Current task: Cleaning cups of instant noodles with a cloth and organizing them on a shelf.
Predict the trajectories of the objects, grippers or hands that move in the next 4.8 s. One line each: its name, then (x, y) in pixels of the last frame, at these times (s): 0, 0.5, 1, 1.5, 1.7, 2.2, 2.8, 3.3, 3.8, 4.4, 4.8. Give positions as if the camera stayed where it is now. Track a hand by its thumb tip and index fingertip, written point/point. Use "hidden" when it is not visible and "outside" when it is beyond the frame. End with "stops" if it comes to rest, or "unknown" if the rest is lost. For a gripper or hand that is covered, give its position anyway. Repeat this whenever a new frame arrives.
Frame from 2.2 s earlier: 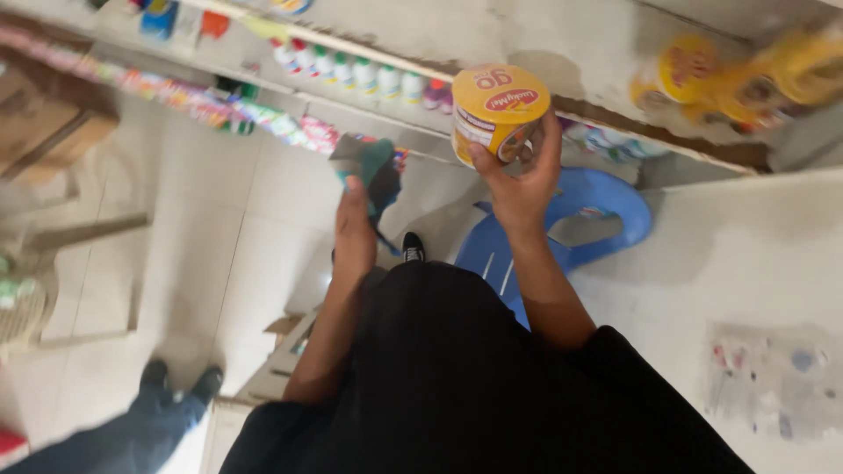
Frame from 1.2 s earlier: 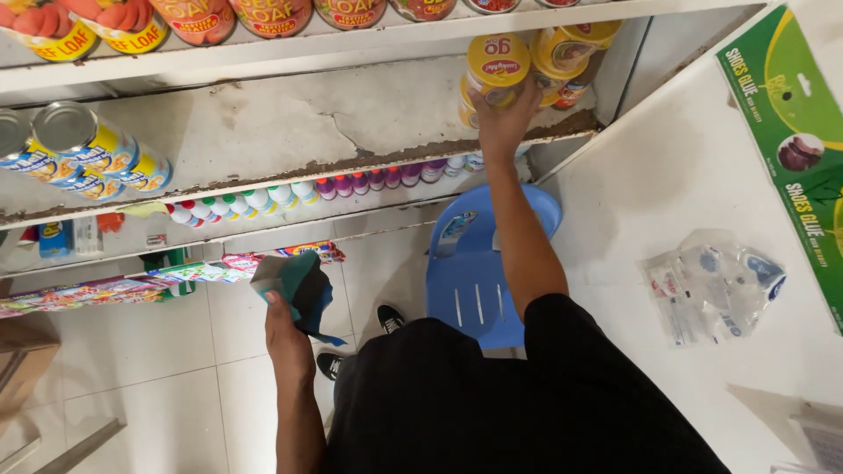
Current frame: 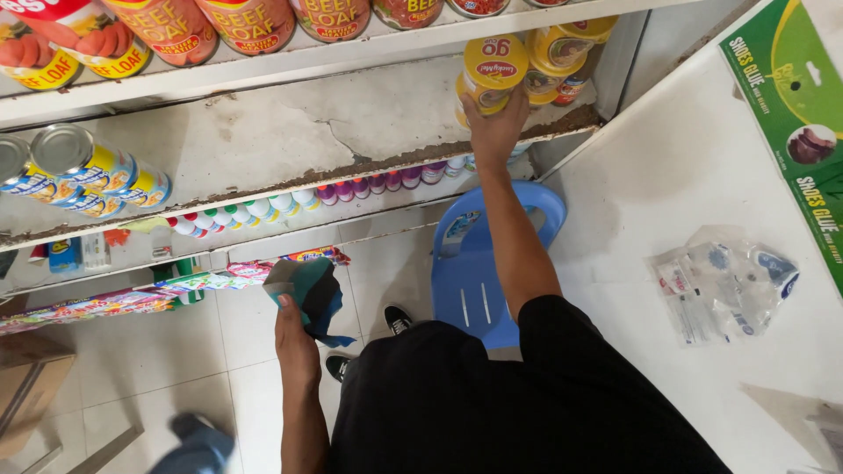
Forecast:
teal and grey cloth: (307, 292) (309, 296) (317, 298) (317, 300) (319, 301) (317, 330) (342, 448) outside outside outside outside
left hand: (280, 300)/(300, 294) (282, 303)/(299, 296) (285, 303)/(306, 294) (286, 309)/(304, 299) (286, 312)/(308, 298) (291, 353)/(306, 321) outside/(333, 430) outside outside outside outside
right hand: (463, 97)/(516, 75) (455, 99)/(510, 69) (450, 106)/(512, 75) (455, 122)/(516, 95) (449, 142)/(510, 122) (337, 290)/(357, 229) (369, 447)/(338, 420) outside outside outside outside

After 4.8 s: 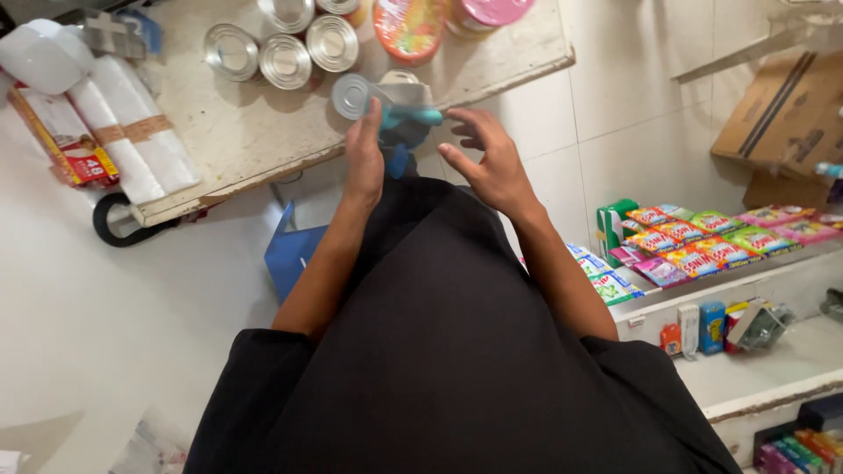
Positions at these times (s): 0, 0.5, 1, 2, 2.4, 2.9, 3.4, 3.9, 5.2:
teal and grey cloth: (403, 118) (372, 75) (385, 47) (393, 25) (390, 10) outside (369, 7) (344, 34) (646, 206)
pink instant noodle cup: (490, 9) (490, 9) (490, 9) (490, 9) (490, 9) outside (444, 10) (480, 266) (480, 266)
left hand: (374, 101)/(394, 97) (344, 83)/(371, 69) (369, 60)/(395, 52) (387, 37)/(414, 36) (384, 26)/(409, 21) (373, 29)/(391, 9) (366, 34)/(381, 11) (329, 64)/(348, 37) (615, 256)/(630, 234)
right hand: (438, 150)/(447, 111) (451, 99)/(459, 44) (457, 109)/(459, 58) (497, 84)/(512, 70) (496, 47)/(541, 7) (481, 19)/outside (415, 92)/outside (459, 58)/(477, 8) (593, 293)/(672, 234)

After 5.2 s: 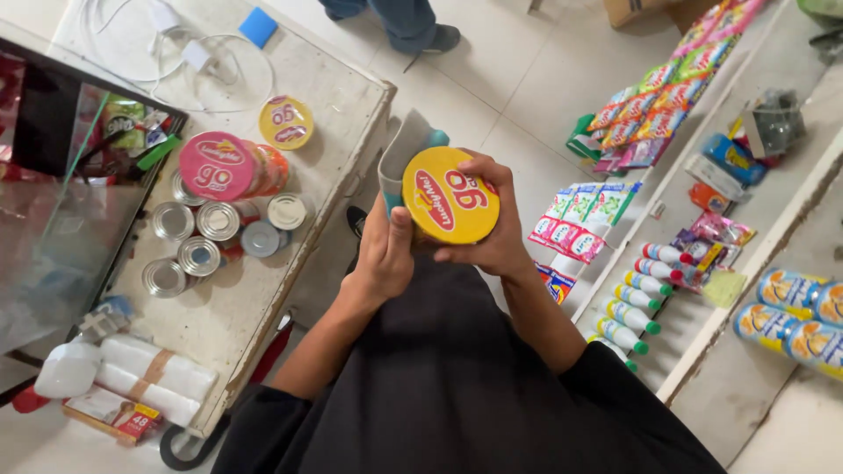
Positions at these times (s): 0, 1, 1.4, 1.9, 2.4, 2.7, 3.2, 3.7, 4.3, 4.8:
teal and grey cloth: (406, 155) (705, 306) (710, 293) (694, 309) (669, 304) (681, 299) (720, 324) (794, 366) (821, 387) (811, 388)
yellow instant noodle cup: (449, 198) outside outside (841, 382) outside outside outside outside outside outside
left hand: (398, 217)/(426, 185) (692, 366)/(696, 300) (696, 344)/(698, 277) (678, 328)/(695, 279) (661, 321)/(672, 285) (670, 322)/(675, 287) (713, 350)/(714, 311) (794, 395)/(783, 341) (828, 407)/(820, 363) (817, 407)/(806, 370)
right hand: (435, 256)/(470, 162) (709, 376)/(736, 291) (661, 365)/(745, 298) (624, 352)/(744, 330) (647, 356)/(726, 327) (652, 362)/(719, 335) (685, 375)/(743, 348) (714, 391)/(759, 367) (755, 422)/(797, 398) (785, 435)/(829, 409)

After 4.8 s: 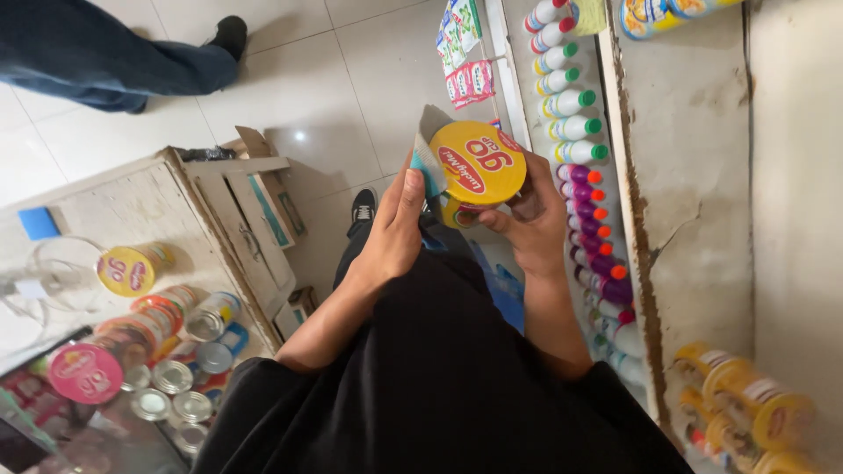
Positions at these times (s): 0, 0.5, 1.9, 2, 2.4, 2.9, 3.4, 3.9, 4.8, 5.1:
teal and grey cloth: (427, 155) (418, 187) (308, 194) (309, 209) (281, 188) (300, 200) (322, 219) (328, 216) (333, 212) (321, 219)
yellow instant noodle cup: (476, 167) (468, 219) (415, 214) (418, 216) (377, 224) (385, 214) (411, 217) (404, 235) (401, 235) (387, 244)
left hand: (420, 177)/(432, 135) (411, 203)/(440, 168) (285, 217)/(332, 172) (288, 226)/(330, 169) (247, 204)/(321, 159) (258, 243)/(324, 159) (296, 222)/(345, 170) (304, 227)/(351, 161) (314, 229)/(346, 175) (308, 231)/(352, 183)
right hand: (469, 210)/(506, 144) (441, 257)/(504, 216) (389, 255)/(439, 213) (392, 255)/(443, 210) (346, 270)/(406, 200) (343, 244)/(413, 195) (367, 249)/(436, 205) (359, 278)/(439, 217) (361, 274)/(433, 208) (348, 287)/(416, 208)

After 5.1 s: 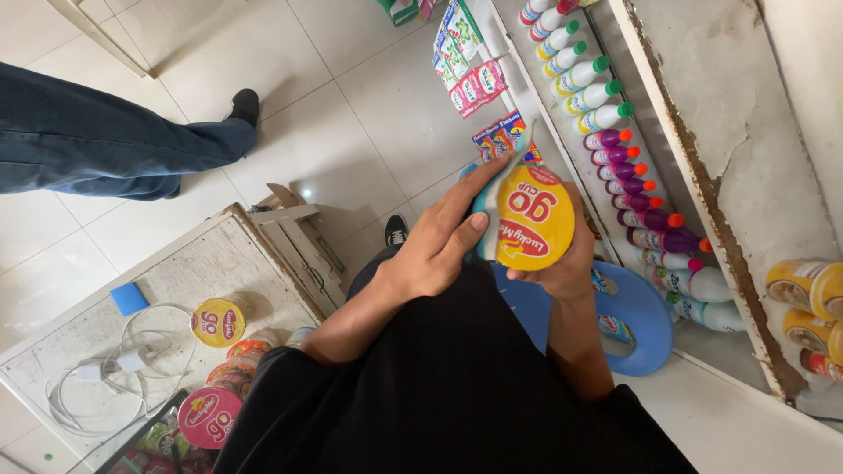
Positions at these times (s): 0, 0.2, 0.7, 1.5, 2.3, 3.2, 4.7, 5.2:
teal and grey cloth: (489, 204) (481, 209) (493, 190) (493, 187) (498, 187) (503, 165) (493, 211) (498, 193)
yellow instant noodle cup: (531, 219) (525, 221) (543, 195) (543, 197) (549, 189) (542, 194) stops
left hand: (483, 218)/(507, 163) (480, 215)/(509, 165) (490, 224)/(501, 154) (485, 219)/(500, 155) (491, 220)/(503, 152) (493, 207)/(508, 147) (478, 206)/(511, 143) (475, 199)/(505, 138)
right hand: (503, 270)/(550, 176) (505, 271)/(548, 177) (508, 244)/(571, 170) (507, 244)/(576, 169) (514, 235)/(580, 172) (509, 245)/(579, 158) (486, 249)/(564, 158) (497, 248)/(566, 158)

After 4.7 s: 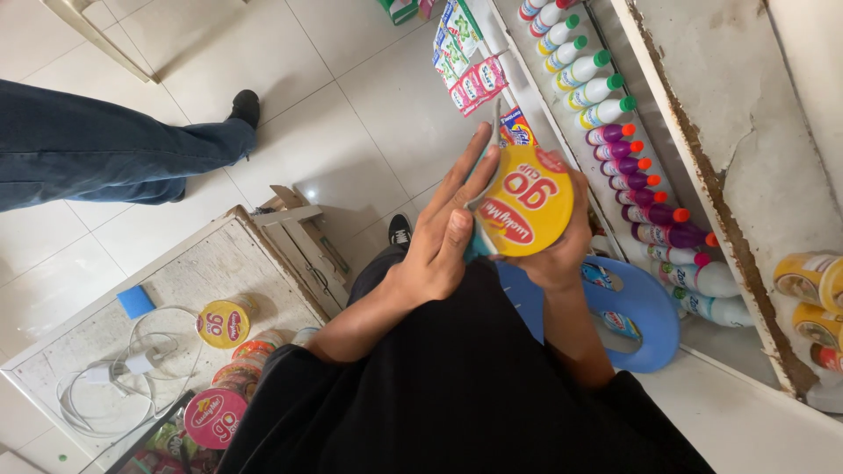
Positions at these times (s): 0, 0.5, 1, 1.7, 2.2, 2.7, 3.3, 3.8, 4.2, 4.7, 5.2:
teal and grey cloth: (482, 217) (488, 199) (480, 212) (473, 201) (489, 189) (482, 176) stops
yellow instant noodle cup: (526, 200) (531, 198) (525, 205) (517, 220) (532, 198) (527, 194) stops
left hand: (466, 213)/(498, 148) (463, 206)/(494, 142) (468, 205)/(487, 147) (455, 230)/(486, 160) (483, 226)/(487, 149) (480, 211)/(488, 146) stops
right hand: (481, 253)/(558, 159) (492, 252)/(560, 160) (490, 263)/(555, 166) (486, 274)/(541, 178) (499, 253)/(566, 166) (491, 237)/(563, 164) stops

